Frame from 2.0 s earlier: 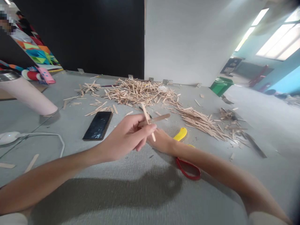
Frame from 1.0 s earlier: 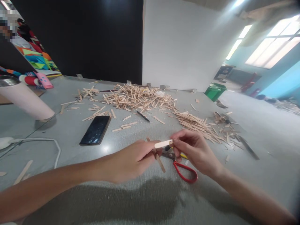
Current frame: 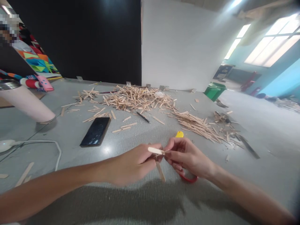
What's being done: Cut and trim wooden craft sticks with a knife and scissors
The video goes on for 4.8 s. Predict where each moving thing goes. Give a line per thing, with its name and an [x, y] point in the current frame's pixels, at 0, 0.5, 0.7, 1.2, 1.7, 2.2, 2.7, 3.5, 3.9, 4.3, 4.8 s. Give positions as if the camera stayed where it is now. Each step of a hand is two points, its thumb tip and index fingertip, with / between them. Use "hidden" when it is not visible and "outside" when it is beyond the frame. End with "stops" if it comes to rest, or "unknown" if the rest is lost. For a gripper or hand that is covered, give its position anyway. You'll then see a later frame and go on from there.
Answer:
crossed wooden craft stick assembly: [160, 155] [164, 140] [163, 143] [164, 149] [165, 150] [162, 153] [161, 153] [158, 150] [156, 148] [158, 145] [157, 145]
left hand: [158, 160]/[160, 166] [166, 146]/[168, 143] [168, 152]/[171, 149] [171, 159]/[170, 154] [170, 154]/[166, 153] [173, 160]/[172, 153] [171, 158]/[170, 149] [167, 154]/[161, 148] [164, 152]/[159, 148] [162, 148]/[165, 141] [162, 148]/[160, 144]
right hand: [164, 154]/[168, 155] [173, 140]/[175, 144] [169, 145]/[173, 150] [166, 153]/[172, 155] [166, 154]/[170, 156] [165, 152]/[168, 157] [162, 154]/[165, 156] [159, 151]/[162, 160] [157, 148]/[162, 157] [160, 144]/[163, 151] [158, 145]/[160, 152]

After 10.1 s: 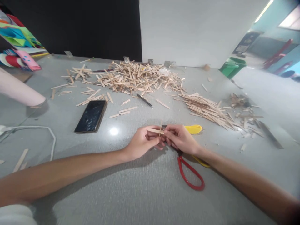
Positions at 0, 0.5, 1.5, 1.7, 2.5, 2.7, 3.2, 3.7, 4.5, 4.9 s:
left hand: [164, 138]/[166, 133] [166, 139]/[166, 132] [162, 137]/[164, 124] [163, 136]/[161, 121] [162, 133]/[158, 122] [162, 133]/[159, 124] [162, 134]/[158, 128] [160, 130]/[154, 130] [161, 133]/[156, 146] [162, 130]/[159, 142]
right hand: [161, 132]/[167, 140] [163, 129]/[165, 137] [165, 131]/[162, 134] [164, 131]/[164, 135] [166, 135]/[162, 137] [166, 135]/[162, 139] [165, 138]/[163, 142] [165, 135]/[163, 140] stops

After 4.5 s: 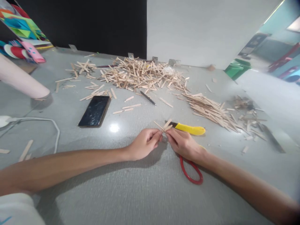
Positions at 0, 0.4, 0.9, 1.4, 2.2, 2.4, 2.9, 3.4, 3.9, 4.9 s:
crossed wooden craft stick assembly: [164, 129] [162, 129] [162, 121] [157, 117] [168, 146] [169, 152] [168, 155] [168, 156] [168, 159] [169, 146]
scissors with red and yellow handles: [184, 157] [184, 157] [183, 152] [184, 156] [184, 175] [183, 177] [182, 177] [182, 177] [183, 174] [179, 169]
left hand: [165, 131]/[159, 144] [165, 129]/[161, 140] [160, 123]/[154, 138] [152, 118]/[144, 137] [163, 143]/[152, 163] [164, 147]/[155, 167] [164, 150]/[154, 171] [162, 151]/[153, 172] [163, 152]/[152, 173] [165, 143]/[157, 162]
right hand: [168, 135]/[164, 139] [167, 134]/[163, 137] [192, 156]/[186, 158] [196, 163]/[192, 162] [196, 209]/[169, 171] [198, 214]/[174, 180] [197, 217]/[178, 183] [192, 209]/[173, 178] [183, 188]/[175, 182] [184, 186]/[169, 178]

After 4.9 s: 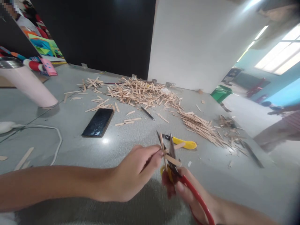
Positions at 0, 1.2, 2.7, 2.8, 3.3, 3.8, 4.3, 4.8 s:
crossed wooden craft stick assembly: [166, 154] [166, 156] [155, 133] [156, 134] [167, 153] [168, 153] [168, 153] [167, 151]
scissors with red and yellow handles: [174, 173] [174, 174] [184, 151] [181, 149] [182, 155] stops
left hand: [164, 151]/[156, 169] [163, 153]/[157, 169] [154, 135]/[156, 147] [155, 136]/[158, 148] [170, 153]/[167, 168] [170, 156]/[164, 169] [169, 157]/[162, 169] [168, 155]/[162, 166]
right hand: [178, 189]/[165, 186] [174, 192]/[168, 192] [174, 153]/[182, 158] [175, 153]/[184, 156] [173, 163]/[168, 154] [173, 159]/[168, 154] [166, 160]/[170, 170] [167, 152]/[168, 164]

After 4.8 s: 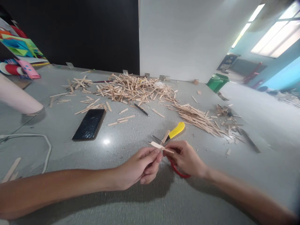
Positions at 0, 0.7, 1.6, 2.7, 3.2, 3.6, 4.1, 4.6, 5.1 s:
left hand: [162, 151]/[157, 163] [163, 151]/[156, 166] [161, 152]/[155, 164] [158, 149]/[153, 160] [160, 153]/[155, 164] [161, 153]/[155, 164] [163, 154]/[158, 166] [161, 154]/[159, 162] [156, 147]/[155, 148]
right hand: [162, 149]/[164, 160] [165, 156]/[162, 159] [165, 155]/[161, 151] [162, 150]/[162, 153] [162, 152]/[161, 156] [161, 151]/[160, 155] [162, 149]/[165, 156] [161, 151]/[160, 156] [162, 157]/[163, 150]

